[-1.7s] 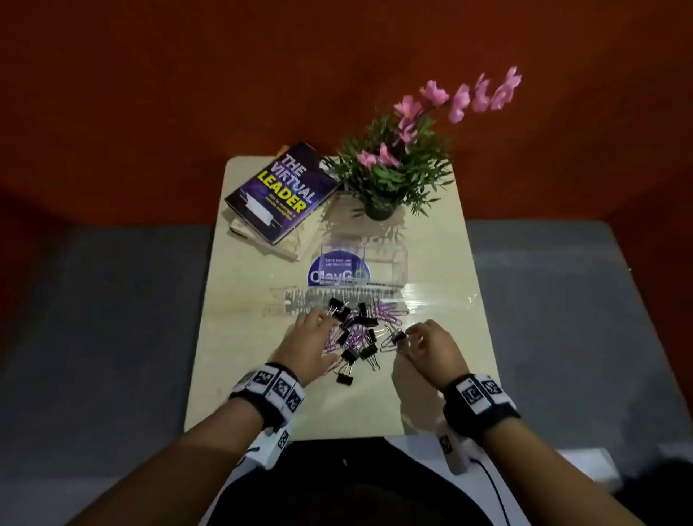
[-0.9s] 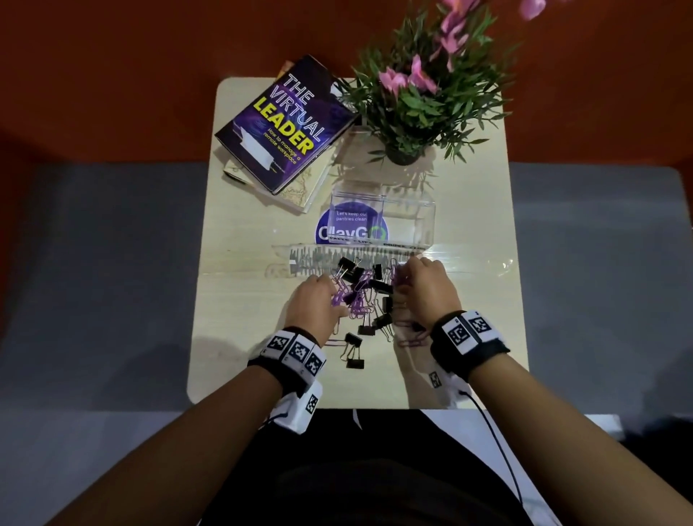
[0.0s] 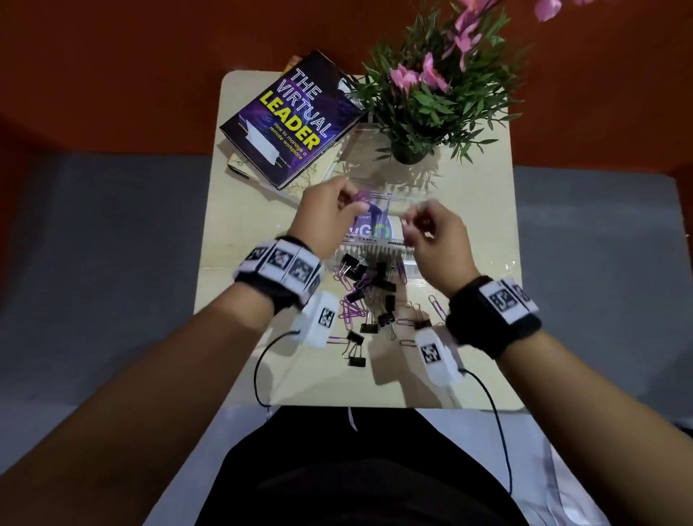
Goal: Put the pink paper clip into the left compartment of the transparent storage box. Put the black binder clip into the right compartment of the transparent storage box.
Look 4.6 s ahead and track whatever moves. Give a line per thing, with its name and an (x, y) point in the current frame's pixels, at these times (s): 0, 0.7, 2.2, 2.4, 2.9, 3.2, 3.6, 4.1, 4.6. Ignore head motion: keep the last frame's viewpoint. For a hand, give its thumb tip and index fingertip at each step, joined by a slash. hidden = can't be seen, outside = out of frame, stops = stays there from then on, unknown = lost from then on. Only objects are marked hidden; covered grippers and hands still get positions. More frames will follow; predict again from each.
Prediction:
pink paper clip: (409, 343) (409, 343) (409, 343) (409, 343) (409, 343) (409, 343) (409, 343) (409, 343) (426, 316)
pink paper clip: hidden hidden hidden (342, 291) (342, 291) (342, 291) (346, 290) (351, 296) (332, 300)
bunch of pink paper clips: (363, 203) (355, 221) hidden hidden hidden hidden hidden hidden hidden
bunch of pink paper clips: (353, 310) (353, 310) (348, 278) (329, 225) (357, 220) stops
left hand: (365, 204)/(360, 204) (322, 312)/(316, 308) (345, 282)/(341, 280) (345, 230)/(341, 228) (340, 243)/(344, 236) (339, 281)/(337, 278) (334, 275)/(337, 276) (346, 281)/(342, 278) (317, 306)/(330, 303)
right hand: (411, 228)/(407, 225) (398, 272)/(402, 273) (373, 215)/(377, 218) (368, 222)/(357, 214) (431, 307)/(435, 306) (454, 315)/(452, 308) (436, 338)/(432, 322) (447, 334)/(434, 333) (424, 328)/(423, 328)

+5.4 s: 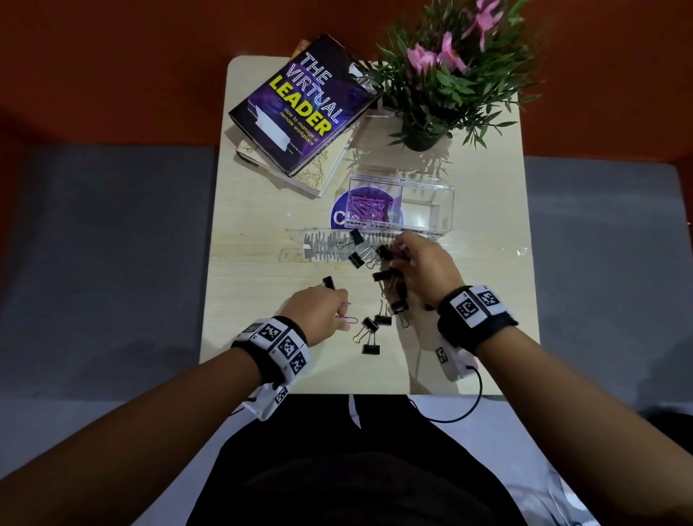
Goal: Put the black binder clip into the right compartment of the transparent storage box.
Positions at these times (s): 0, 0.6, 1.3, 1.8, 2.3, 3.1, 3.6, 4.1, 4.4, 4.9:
black binder clip: (370, 349) (370, 349) (370, 349) (370, 349) (370, 349) (370, 349) (370, 349) (384, 314) (385, 304) (383, 307)
black binder clip: (369, 325) (369, 325) (369, 325) (369, 325) (369, 325) (369, 325) (369, 325) (374, 303) (370, 291) (397, 231)
black binder clip: hidden hidden hidden (430, 305) (404, 292) (449, 230) (429, 218) stops
black binder clip: (382, 320) (382, 320) (382, 320) (382, 320) (382, 320) (382, 320) (382, 320) (412, 301) (414, 301) (431, 300)
black binder clip: (328, 283) hidden hidden (363, 276) (370, 280) (395, 237) (412, 208) stops
left hand: (349, 321)/(341, 313) (385, 199)/(384, 186) (368, 290)/(359, 237) (368, 287)/(366, 265) (367, 287)/(368, 273) (428, 197)/(428, 202) (368, 330)/(373, 288) (378, 314)/(377, 295) (376, 297)/(376, 291) (405, 234)/(412, 237)
right hand: (394, 262)/(396, 255) (403, 252)/(403, 251) (393, 206)/(392, 207) (428, 298)/(434, 267) (386, 303)/(399, 275) (448, 239)/(456, 236) (404, 300)/(409, 274) (402, 311)/(396, 299) (405, 308)/(403, 298) (418, 303)/(419, 300)

